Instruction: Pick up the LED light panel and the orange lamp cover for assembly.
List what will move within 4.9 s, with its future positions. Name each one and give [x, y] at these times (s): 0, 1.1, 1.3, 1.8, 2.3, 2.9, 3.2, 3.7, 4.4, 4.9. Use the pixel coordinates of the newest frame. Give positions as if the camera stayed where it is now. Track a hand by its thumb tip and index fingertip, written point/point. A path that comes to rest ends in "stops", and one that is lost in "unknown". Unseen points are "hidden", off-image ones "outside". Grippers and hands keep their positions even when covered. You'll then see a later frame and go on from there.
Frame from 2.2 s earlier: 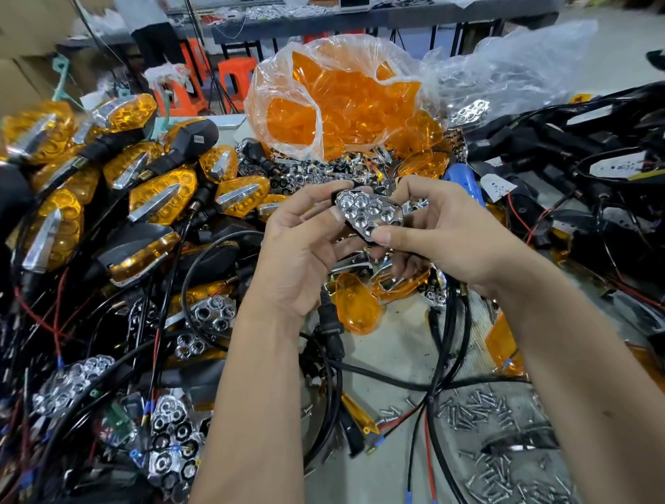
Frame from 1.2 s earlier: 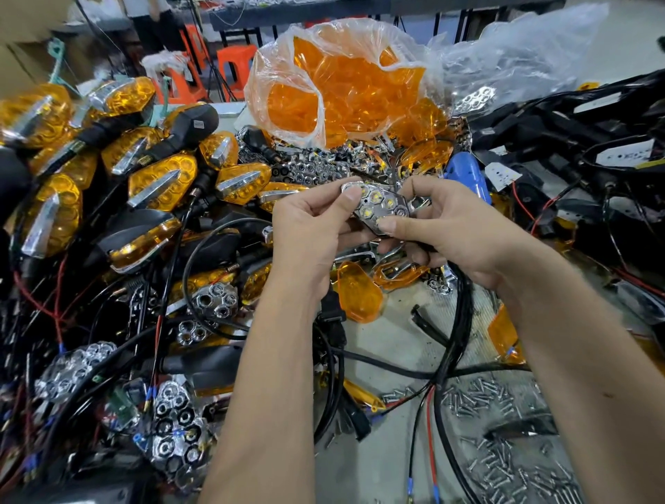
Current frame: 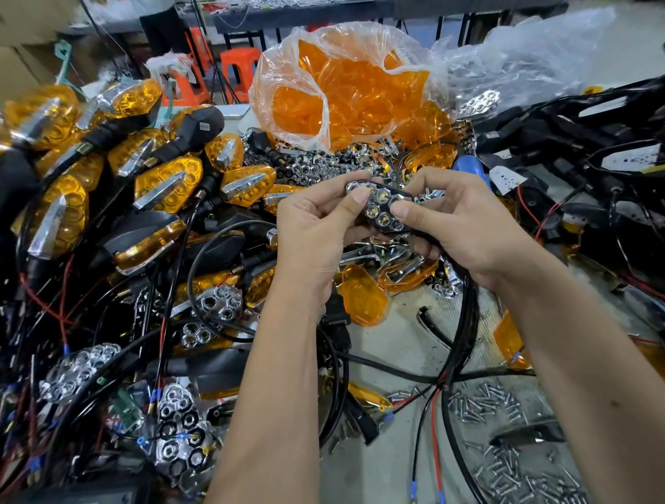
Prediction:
black lamp housing with chrome LED panel and cable: [381, 207] [368, 218] [368, 217] [366, 211] [365, 209] [344, 191] [307, 195] [291, 196] [291, 196] [297, 197]
orange lamp cover with chrome strip: [406, 273] [406, 273] [406, 273] [406, 273] [406, 273] [406, 273] [406, 273] [418, 215] [427, 212] [398, 232]
left hand: [360, 196]/[366, 181] [356, 198]/[359, 192] [355, 193]/[357, 188] [362, 204]/[358, 185] [360, 203]/[354, 184] [346, 185]/[347, 186] [308, 195]/[308, 198] [293, 189]/[288, 190] [296, 191]/[291, 191] [301, 194]/[297, 193]
right hand: [391, 202]/[407, 209] [371, 216]/[381, 231] [372, 216]/[380, 226] [375, 210]/[382, 219] [372, 219]/[375, 221] [354, 207]/[363, 206] [386, 290]/[380, 265] [411, 177]/[415, 214] [427, 158]/[410, 199] [391, 223]/[383, 207]

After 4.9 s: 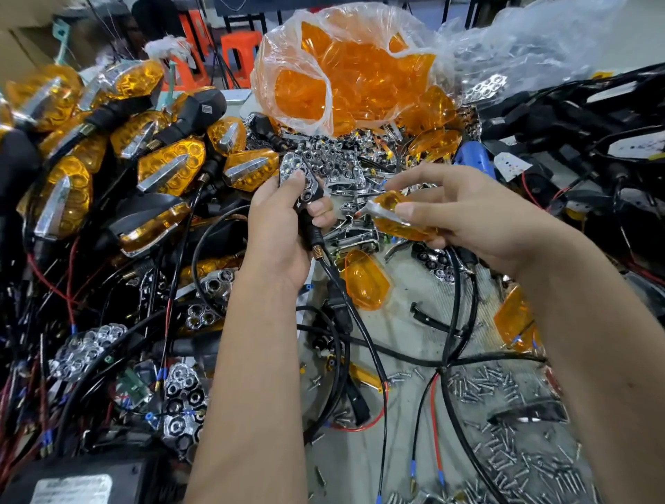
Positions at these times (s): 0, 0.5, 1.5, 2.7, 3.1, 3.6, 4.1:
black lamp housing with chrome LED panel and cable: [300, 181] [341, 182] [311, 180] [345, 199] [369, 224] [374, 233] [382, 249]
orange lamp cover with chrome strip: [401, 216] [483, 152] [424, 207] [417, 163] [421, 187] [396, 204] [384, 218]
left hand: [304, 178]/[300, 177] [345, 181]/[341, 183] [315, 176]/[314, 174] [350, 194]/[349, 196] [377, 222]/[373, 214] [387, 220]/[392, 198] [385, 224]/[396, 211]
right hand: [395, 207]/[386, 192] [480, 143]/[485, 122] [429, 173]/[420, 174] [436, 151]/[418, 171] [436, 140]/[414, 156] [396, 180]/[377, 169] [375, 200]/[368, 179]

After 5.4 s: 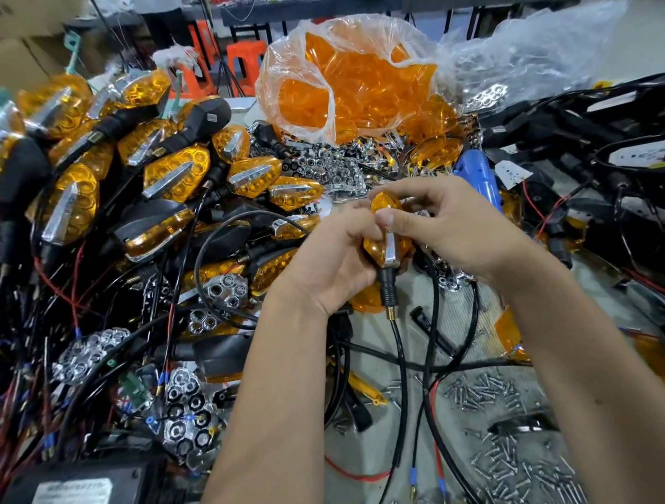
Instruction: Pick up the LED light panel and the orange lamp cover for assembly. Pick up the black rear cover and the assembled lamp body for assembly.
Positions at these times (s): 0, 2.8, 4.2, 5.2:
black lamp housing with chrome LED panel and cable: [388, 255] [428, 192] [357, 240] [365, 248]
orange lamp cover with chrome strip: [388, 233] [426, 175] [354, 231] [361, 229]
left hand: [387, 237]/[398, 204] [400, 155]/[414, 184] [290, 173]/[330, 216] [279, 174]/[319, 218]
right hand: [378, 215]/[368, 198] [483, 113]/[455, 193] [366, 171]/[383, 229] [367, 170]/[386, 234]

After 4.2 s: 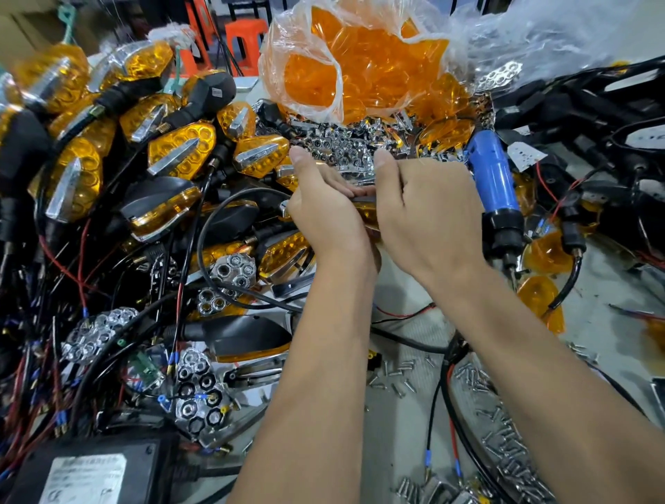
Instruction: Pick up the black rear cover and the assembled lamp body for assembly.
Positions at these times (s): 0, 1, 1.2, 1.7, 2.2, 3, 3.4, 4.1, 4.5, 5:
black lamp housing with chrome LED panel and cable: [369, 220] [377, 228] [362, 220] [426, 188] [422, 192] [406, 165] [401, 168] [386, 188] [401, 189] [429, 179]
orange lamp cover with chrome strip: [366, 211] [372, 209] [354, 199] [409, 200] [411, 197] [408, 185] [404, 189] [385, 201] [390, 192] [433, 178]
left hand: [300, 151]/[342, 195] [288, 151]/[331, 196] [290, 167]/[327, 197] [403, 165]/[408, 146] [411, 183]/[402, 161] [372, 156]/[393, 142] [369, 163]/[388, 154] [375, 178]/[381, 193] [381, 150]/[391, 174] [358, 132]/[393, 134]
right hand: [380, 147]/[396, 209] [380, 147]/[398, 214] [355, 160]/[395, 223] [431, 136]/[398, 186] [432, 143]/[398, 189] [382, 156]/[410, 166] [379, 163]/[399, 163] [373, 193]/[405, 185] [389, 163]/[395, 202] unknown

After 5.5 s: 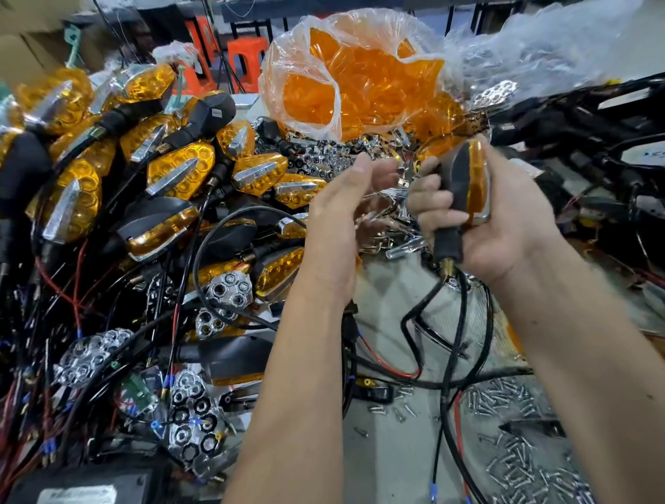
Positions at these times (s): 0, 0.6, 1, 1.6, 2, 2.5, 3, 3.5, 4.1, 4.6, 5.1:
black lamp housing with chrome LED panel and cable: [455, 187] [394, 238] [399, 240] [407, 245] [425, 237] [415, 238] [404, 218] [383, 214] [357, 213] [351, 219] [345, 238]
orange lamp cover with chrome strip: [478, 182] [411, 231] [412, 232] [420, 237] [444, 231] [424, 226] [403, 220] [382, 223] [356, 222] [348, 230] [344, 222]
left hand: [363, 156]/[397, 169] [387, 174]/[388, 200] [390, 194]/[399, 204] [392, 210]/[400, 209] [424, 194]/[427, 188] [426, 166]/[401, 222] [373, 170]/[374, 225] [309, 156]/[378, 208] [261, 156]/[324, 206] [251, 168]/[308, 210] [260, 161]/[332, 188]
right hand: [470, 135]/[432, 165] [379, 194]/[356, 223] [397, 185]/[367, 225] [402, 189]/[376, 225] [419, 193]/[396, 217] [438, 163]/[429, 215] [425, 157]/[420, 220] [423, 176]/[415, 220] [340, 237]/[357, 230] [334, 244]/[365, 232] [358, 194]/[364, 256]

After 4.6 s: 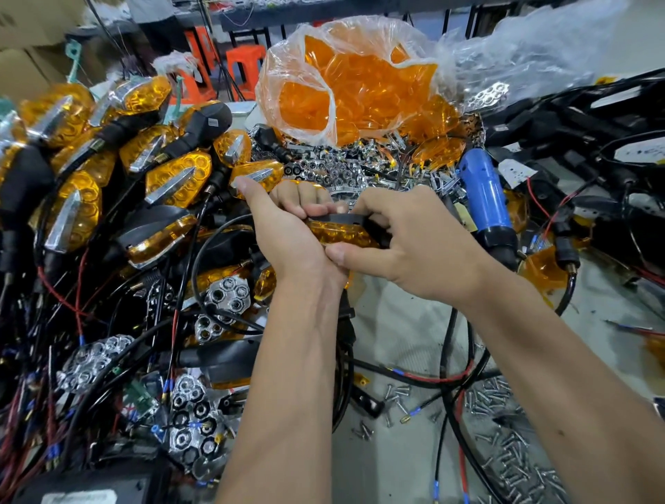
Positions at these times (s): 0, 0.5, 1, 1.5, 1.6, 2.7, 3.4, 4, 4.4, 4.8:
black lamp housing with chrome LED panel and cable: [345, 222] [339, 241] [349, 251] [335, 222] [348, 202] [336, 239] [351, 239] [345, 240] [379, 220] [383, 211]
orange lamp cover with chrome strip: [342, 234] [338, 226] [346, 233] [339, 206] [356, 186] hidden [350, 223] [345, 223] [378, 206] [378, 211]
left hand: [246, 175]/[302, 215] [254, 168]/[325, 193] [262, 166]/[309, 211] [261, 178]/[315, 196] [280, 166]/[337, 179] [272, 160]/[300, 213] [268, 174]/[318, 214] [273, 170]/[315, 209] [356, 164]/[350, 228] [366, 198]/[371, 191]
right hand: [328, 248]/[358, 235] [351, 198]/[358, 259] [345, 206]/[324, 228] [348, 246]/[351, 207] [363, 215]/[361, 201] [339, 230]/[351, 266] [347, 269]/[359, 230] [347, 255]/[368, 229] [384, 233]/[394, 194] [381, 230]/[381, 205]

